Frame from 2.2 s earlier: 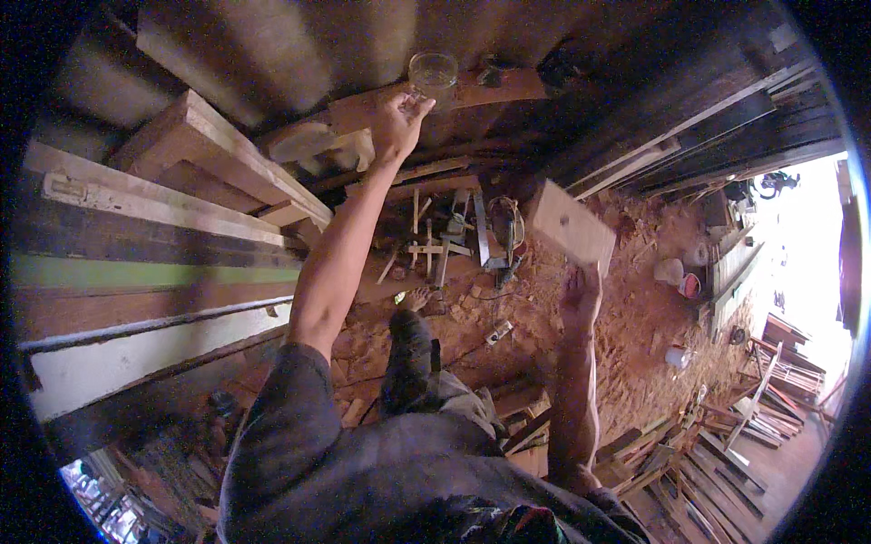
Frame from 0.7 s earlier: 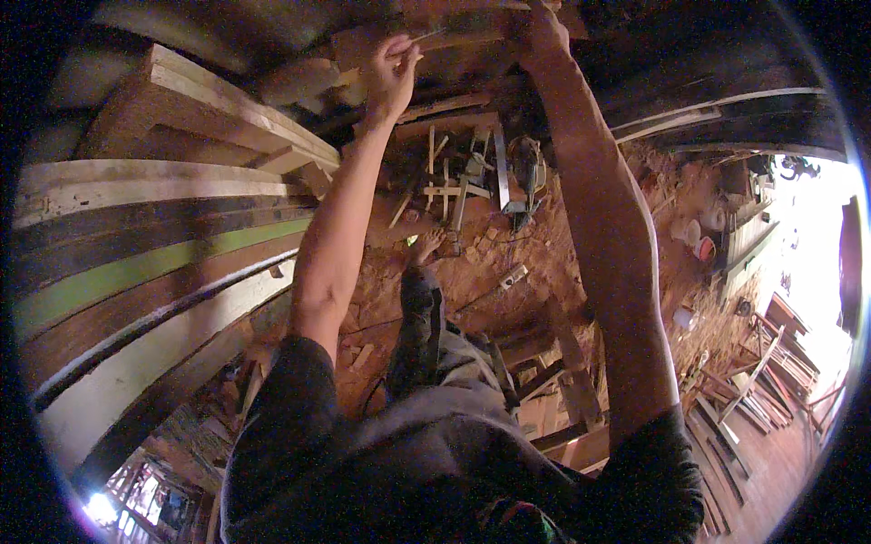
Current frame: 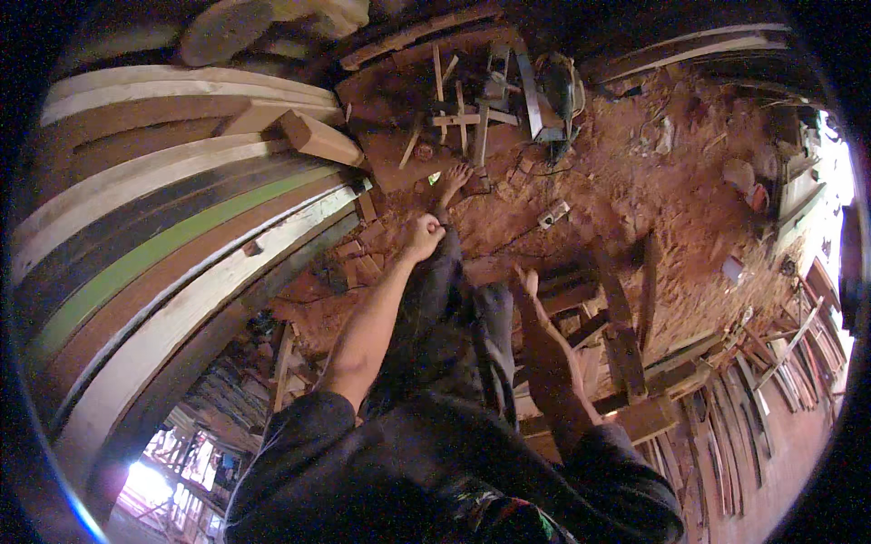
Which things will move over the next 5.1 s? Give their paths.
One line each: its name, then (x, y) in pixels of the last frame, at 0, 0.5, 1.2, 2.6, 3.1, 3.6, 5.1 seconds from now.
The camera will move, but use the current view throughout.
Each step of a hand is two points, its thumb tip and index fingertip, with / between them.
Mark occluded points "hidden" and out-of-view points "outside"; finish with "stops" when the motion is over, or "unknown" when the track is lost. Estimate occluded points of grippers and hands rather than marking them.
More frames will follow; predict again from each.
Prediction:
wooden-handled hatchet: (482, 133) (482, 133) (490, 132) (509, 422) (448, 457) (406, 446) (358, 481)
large wide-bladed chisel: hidden hidden hidden (394, 105) (482, 162) (545, 444) (442, 457)
left hand: (440, 230)/(435, 225) (380, 137)/(386, 127) (379, 136)/(378, 131) (381, 112)/(386, 96) (466, 180)/(469, 164) (530, 449)/(542, 439) (440, 459)/(440, 459)
right hand: (512, 264)/(515, 274) (491, 190)/(500, 185) (477, 181)/(482, 171) (443, 414)/(461, 410) (421, 431)/(420, 429) (403, 424)/(399, 418) (358, 467)/(356, 464)

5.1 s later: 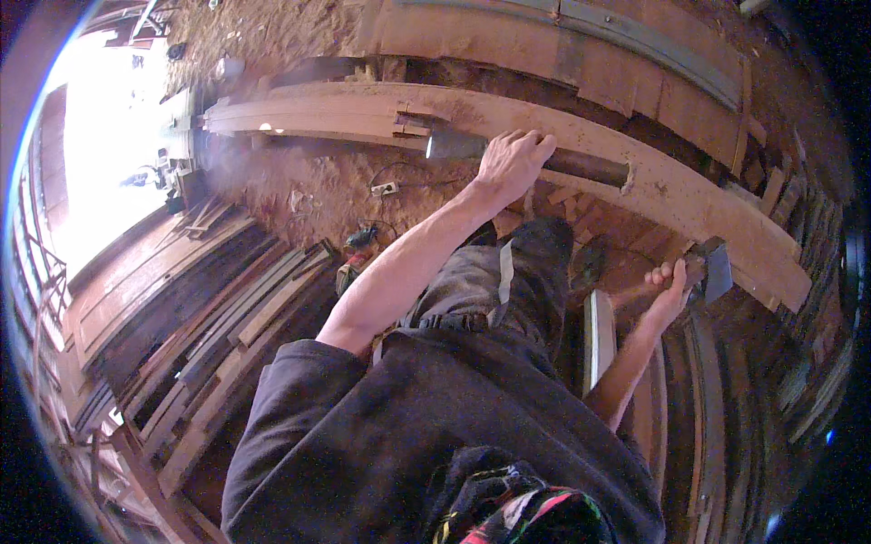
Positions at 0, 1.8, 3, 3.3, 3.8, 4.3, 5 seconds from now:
wooden-handled hatchet: (694, 275) (680, 247) (651, 214) (653, 222) (649, 236) stops
large wide-bladed chisel: (528, 158) (540, 127) (518, 115) (536, 129) (530, 150) stops
left hand: (536, 155)/(543, 144) (551, 129)/(558, 116) (530, 119)/(536, 107) (554, 135)/(564, 117) (545, 150)/(554, 137) stops
right hand: (682, 261)/(677, 266) (662, 249)/(661, 253) (638, 204)/(638, 219) (644, 218)/(644, 233) (637, 229)/(637, 240) stops

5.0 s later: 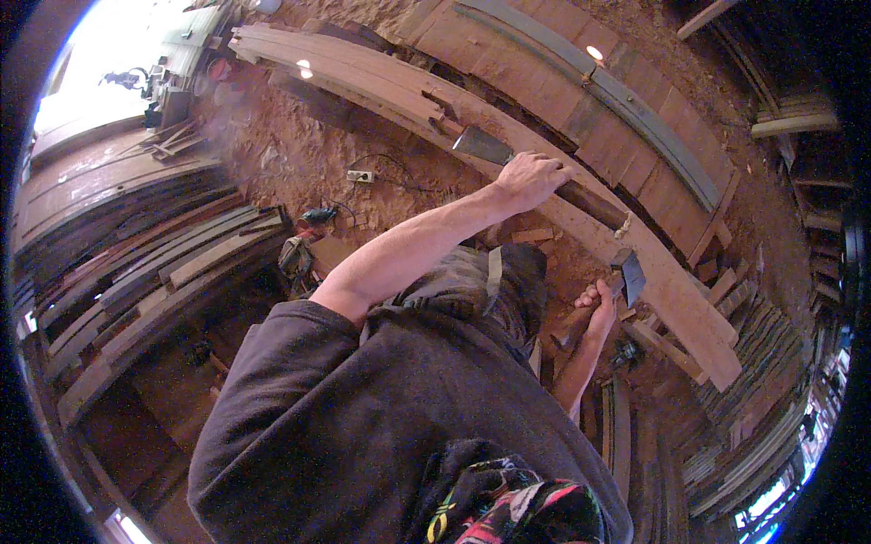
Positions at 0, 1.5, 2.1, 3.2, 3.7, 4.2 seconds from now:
wooden-handled hatchet: (614, 286) (618, 285) (610, 288) (639, 300) (644, 276) (625, 270)
left hand: (556, 181)/(567, 173) (546, 186)/(558, 180) (548, 177)/(561, 167) (544, 174)/(556, 164) stops
right hand: (603, 281)/(601, 286) (604, 281)/(602, 289) (596, 287)/(592, 298) (624, 290)/(618, 298) (617, 262)/(612, 269) (601, 255)/(597, 263)

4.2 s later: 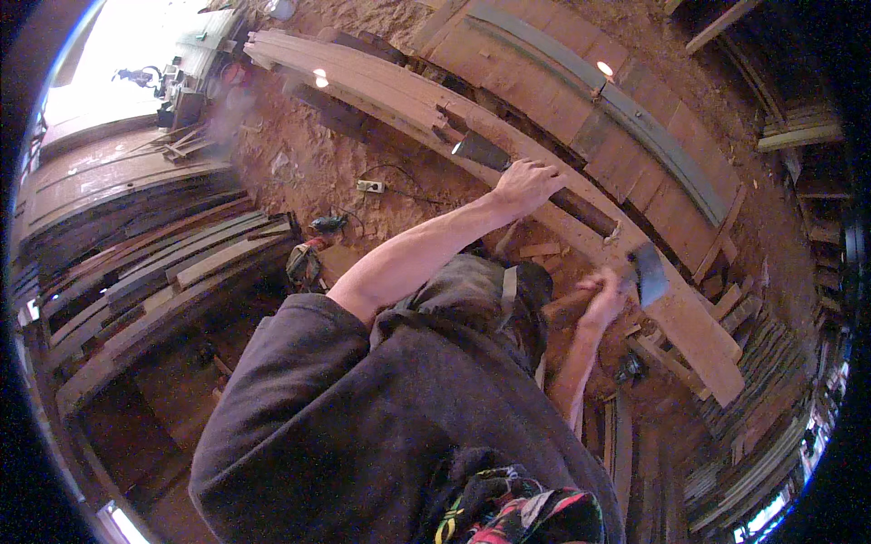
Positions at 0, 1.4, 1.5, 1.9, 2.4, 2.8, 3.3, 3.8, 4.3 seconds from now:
wooden-handled hatchet: (629, 280) (600, 252) (602, 250) (616, 301) (611, 309) (655, 324) (633, 262) (620, 243) (647, 290)
large wide-bladed chisel: (538, 185) (520, 168) (518, 167) (522, 170) (549, 161) (545, 158) (530, 144) stops
left hand: (546, 186)/(557, 177) (530, 174)/(540, 167) (527, 173)/(536, 166) (537, 184)/(543, 180) (549, 175)/(563, 163) (548, 170)/(558, 161) (536, 152)/(546, 147) (534, 154)/(538, 149) (534, 151)/(551, 138)
right hand: (606, 266)/(602, 274) (577, 249)/(575, 252) (583, 254)/(581, 258) (601, 297)/(599, 306) (596, 307)/(594, 315) (640, 300)/(631, 309) (618, 259)/(614, 268) (603, 241)/(597, 251) (639, 274)/(636, 285)

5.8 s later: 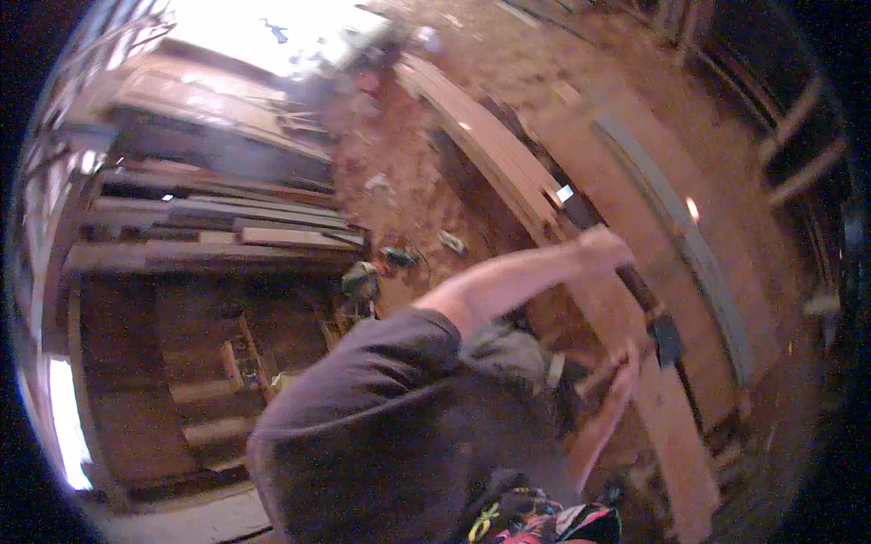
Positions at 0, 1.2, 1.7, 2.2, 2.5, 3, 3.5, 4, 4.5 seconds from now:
wooden-handled hatchet: (645, 348) (637, 397) (638, 396) (649, 345) (657, 359) (649, 337) (631, 368) stops
large wide-bladed chisel: (610, 253) (626, 269) (620, 267) (611, 257) (606, 253) (593, 242) (621, 259) (613, 258) (612, 254)
left hand: (616, 265)/(617, 263) (627, 281)/(641, 276) (620, 275)/(636, 270) (614, 268)/(625, 264) (611, 259)/(617, 258) (598, 249)/(603, 248) (621, 269)/(634, 268) (616, 262)/(627, 261) (615, 259)/(628, 257)
right hand: (634, 342)/(628, 359) (622, 396)/(620, 402) (622, 396)/(619, 401) (635, 351)/(629, 357) (639, 354)/(634, 360) (631, 335)/(626, 342) (616, 370)/(616, 374) stops

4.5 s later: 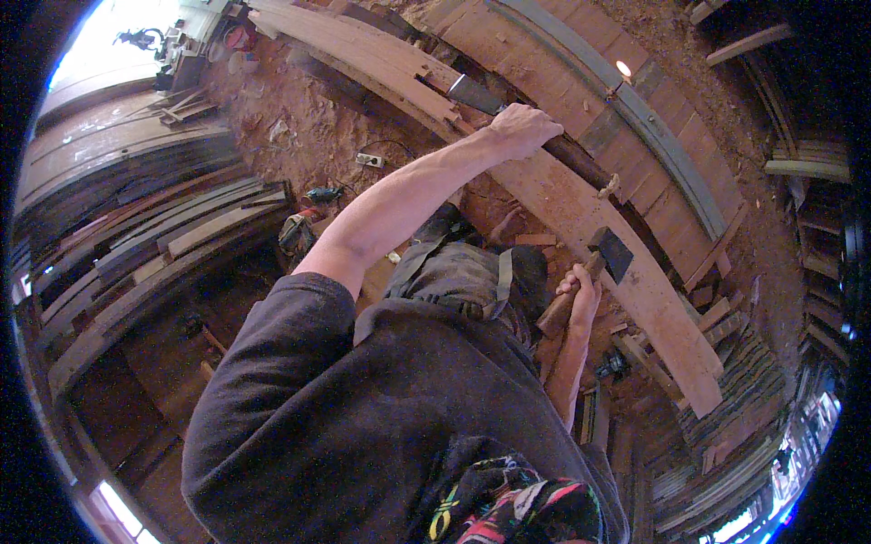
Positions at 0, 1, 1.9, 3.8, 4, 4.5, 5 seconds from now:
wooden-handled hatchet: (596, 265) (603, 223) (624, 259) (580, 225) stops
large wide-bladed chisel: (535, 132) (517, 129) (557, 191) (337, 128) (337, 119) (486, 78) (487, 82)
left hand: (540, 137)/(555, 131) (527, 133)/(532, 129) (554, 198)/(557, 197) (332, 133)/(344, 122) (348, 128)/(358, 122) (311, 25)/(277, 29) outside/(309, 21)
right hand: (578, 264)/(579, 265) (586, 221)/(582, 229) (604, 268)/(614, 264) (489, 104)/(512, 92) (371, 157)/(387, 129) (453, 118)/(486, 103) (455, 124)/(492, 113)

